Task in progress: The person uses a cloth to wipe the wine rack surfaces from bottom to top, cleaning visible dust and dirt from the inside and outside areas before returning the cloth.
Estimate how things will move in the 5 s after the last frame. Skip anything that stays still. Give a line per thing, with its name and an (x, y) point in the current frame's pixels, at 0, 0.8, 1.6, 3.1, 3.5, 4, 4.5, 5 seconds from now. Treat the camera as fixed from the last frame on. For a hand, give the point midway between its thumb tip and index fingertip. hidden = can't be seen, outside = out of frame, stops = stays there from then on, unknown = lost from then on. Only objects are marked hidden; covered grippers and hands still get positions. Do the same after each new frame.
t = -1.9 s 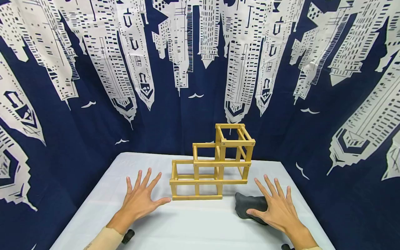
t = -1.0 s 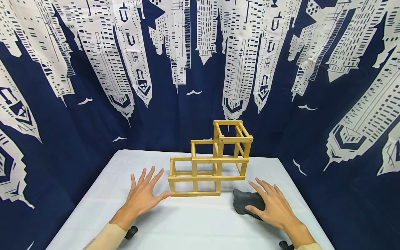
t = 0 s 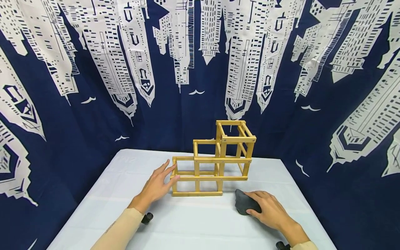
dark gray cloth: (249, 203) (246, 204) (210, 204) (185, 204) (202, 203) (226, 202) (193, 202) (178, 202)
right hand: (249, 202) (246, 203) (210, 200) (187, 201) (204, 200) (227, 198) (195, 197) (180, 197)

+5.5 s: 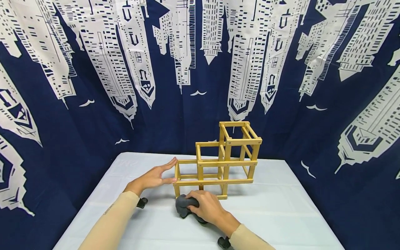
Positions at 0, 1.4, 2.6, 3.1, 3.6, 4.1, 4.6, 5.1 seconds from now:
dark gray cloth: (189, 207) (181, 200) (202, 202) (203, 197) (211, 197) (229, 197) stops
right hand: (191, 202) (184, 195) (206, 198) (207, 194) (215, 195) (233, 196) stops

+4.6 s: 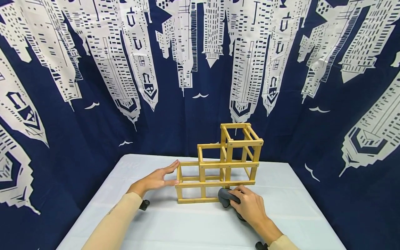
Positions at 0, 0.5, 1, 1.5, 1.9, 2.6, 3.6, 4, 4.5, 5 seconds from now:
dark gray cloth: (230, 200) (229, 201) (232, 197) (221, 197) (203, 194) (179, 196) (188, 194) (203, 193) (224, 192) (250, 190)
right hand: (234, 198) (234, 199) (236, 194) (224, 195) (207, 192) (183, 194) (192, 192) (207, 191) (228, 189) (255, 186)

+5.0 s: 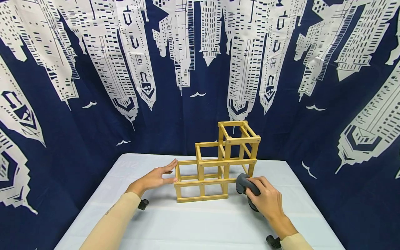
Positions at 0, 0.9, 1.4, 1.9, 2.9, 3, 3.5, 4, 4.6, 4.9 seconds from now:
dark gray cloth: (248, 188) (248, 192) (221, 188) (203, 180) (202, 180) (202, 180) (203, 183) (214, 186) (228, 181) (229, 188)
left hand: (182, 171) (184, 170) (183, 170) (183, 170) (182, 169) (182, 168) (188, 165) stops
right hand: (252, 184) (251, 188) (225, 185) (206, 178) (205, 177) (206, 177) (207, 180) (219, 183) (232, 178) (233, 184)

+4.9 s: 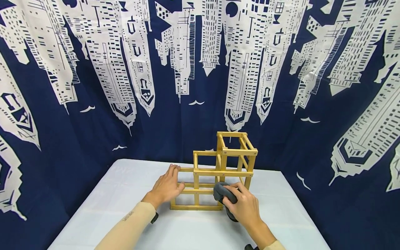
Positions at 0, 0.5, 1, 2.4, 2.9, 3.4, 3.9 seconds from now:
dark gray cloth: (226, 197) (228, 190) (242, 194) (251, 192) (250, 192) (240, 186) (219, 184)
right hand: (229, 192) (231, 186) (247, 189) (256, 184) (256, 185) (244, 178) (223, 177)

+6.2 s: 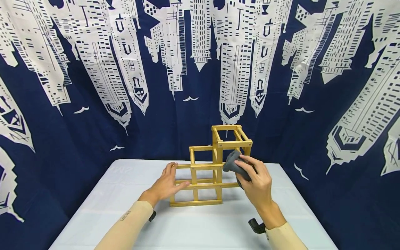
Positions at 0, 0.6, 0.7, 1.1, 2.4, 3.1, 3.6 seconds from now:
dark gray cloth: (238, 167) (227, 168) (227, 169) (226, 161) (250, 174) (252, 167) (244, 157)
right hand: (241, 165) (228, 166) (228, 168) (229, 157) (255, 162) (260, 155) (251, 146)

